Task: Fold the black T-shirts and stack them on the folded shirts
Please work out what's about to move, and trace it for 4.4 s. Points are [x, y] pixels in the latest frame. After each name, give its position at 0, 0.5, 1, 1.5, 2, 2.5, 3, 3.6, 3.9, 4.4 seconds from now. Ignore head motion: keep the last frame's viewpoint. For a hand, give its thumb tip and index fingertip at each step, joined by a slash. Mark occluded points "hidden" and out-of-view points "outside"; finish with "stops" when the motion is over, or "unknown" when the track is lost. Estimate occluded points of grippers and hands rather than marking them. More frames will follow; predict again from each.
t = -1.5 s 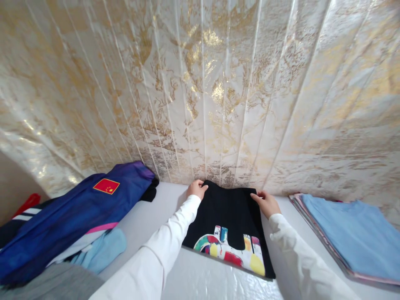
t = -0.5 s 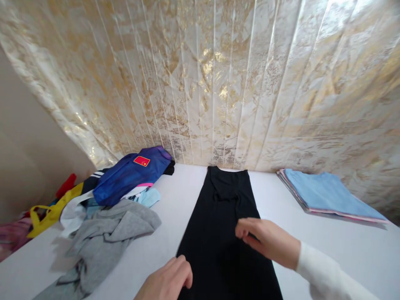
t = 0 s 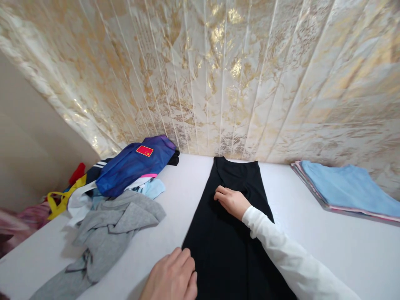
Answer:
black T-shirt with colorful print: [234, 229] [237, 219] [233, 191] [233, 191] [234, 191] [234, 189] [234, 190] [235, 190] [228, 191] [228, 196]
left hand: [187, 274]/[191, 280] [201, 254]/[199, 258] [270, 218]/[265, 216] [273, 214]/[267, 217] [275, 223]/[272, 218] [269, 203]/[269, 197] [266, 203]/[268, 198] [218, 181]/[222, 179] [208, 183]/[208, 184] [202, 183]/[205, 185]
right hand: [222, 199]/[215, 202] [240, 193]/[232, 192] [268, 164]/[262, 163] [253, 163]/[253, 164] [258, 161]/[256, 162] [264, 163]/[261, 162] [266, 164]/[261, 162] [221, 155]/[222, 157] [214, 157]/[217, 159] [215, 153]/[216, 156]

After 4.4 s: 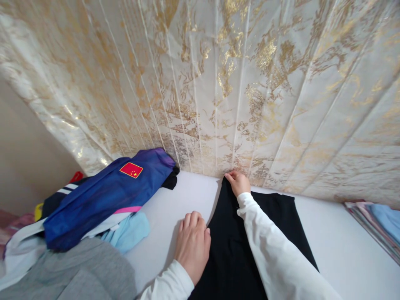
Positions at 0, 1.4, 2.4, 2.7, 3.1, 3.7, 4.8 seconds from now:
black T-shirt with colorful print: [244, 250] [246, 267] [246, 267] [246, 267] [243, 268] [261, 281] [261, 281]
left hand: [203, 229]/[207, 232] outside/[214, 277] [225, 287]/[241, 260] [240, 205]/[235, 196] [235, 201]/[230, 194] [256, 237]/[253, 213] [243, 217]/[237, 196]
right hand: [225, 175]/[225, 177] [225, 202]/[223, 189] [272, 275]/[274, 236] [260, 275]/[273, 241] unknown

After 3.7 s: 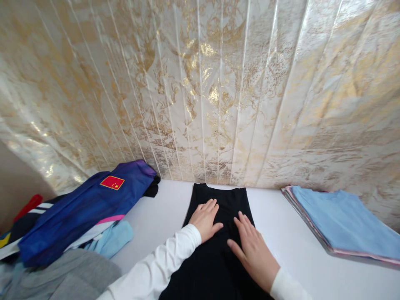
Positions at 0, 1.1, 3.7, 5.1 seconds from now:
black T-shirt with colorful print: [219, 248] [219, 248] [225, 263] [222, 224]
left hand: [221, 221]/[220, 204] [213, 208]/[208, 194] [181, 257]/[180, 260] [183, 234]/[183, 214]
right hand: [227, 236]/[232, 216] [227, 204]/[234, 192] [286, 257]/[274, 255] [255, 238]/[252, 223]

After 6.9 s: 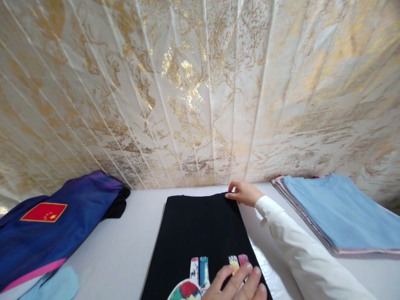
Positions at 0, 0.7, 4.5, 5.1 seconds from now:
black T-shirt with colorful print: [201, 247] [201, 251] [201, 261] [203, 256]
left hand: [258, 298]/[263, 287] [274, 294]/outside unknown
right hand: [228, 194]/[231, 194] [224, 196]/[226, 194] [168, 205]/[169, 207] [170, 207]/[172, 209]

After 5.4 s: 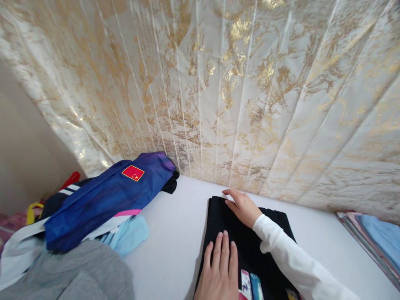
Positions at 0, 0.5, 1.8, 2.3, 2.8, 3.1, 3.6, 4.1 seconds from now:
left hand: [237, 270]/[237, 245] outside/[253, 260] [201, 292]/[198, 298] [201, 280]/[201, 277] [188, 278]/[202, 249] [245, 279]/[240, 241] [224, 282]/[227, 245] outside
right hand: [225, 202]/[219, 197] [212, 222]/[209, 204] outside/[246, 271] outside/[245, 270] outside/[252, 277] [257, 296]/[256, 254] outside/[242, 285] [299, 240]/[292, 237]

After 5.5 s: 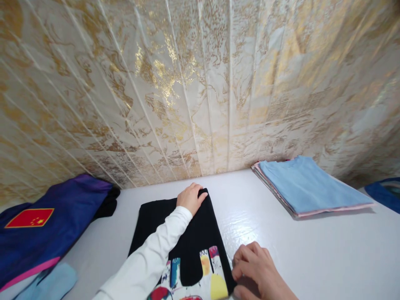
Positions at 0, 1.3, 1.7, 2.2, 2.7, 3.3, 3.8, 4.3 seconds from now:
black T-shirt with colorful print: [182, 248] [177, 251] [178, 250] [178, 251] [177, 251] [163, 282] stops
left hand: [205, 193]/[204, 191] [203, 183]/[201, 185] [205, 187]/[204, 188] [204, 190]/[205, 190] [207, 189]/[207, 189] [194, 210]/[204, 199] [208, 295]/[207, 252] [203, 291]/[206, 269]
right hand: [240, 289]/[235, 287] [234, 294]/[226, 291] [234, 293]/[234, 294] [232, 286]/[236, 282] [233, 287]/[238, 292] [213, 266]/[201, 253] [220, 258]/[210, 233] [203, 242]/[189, 231]

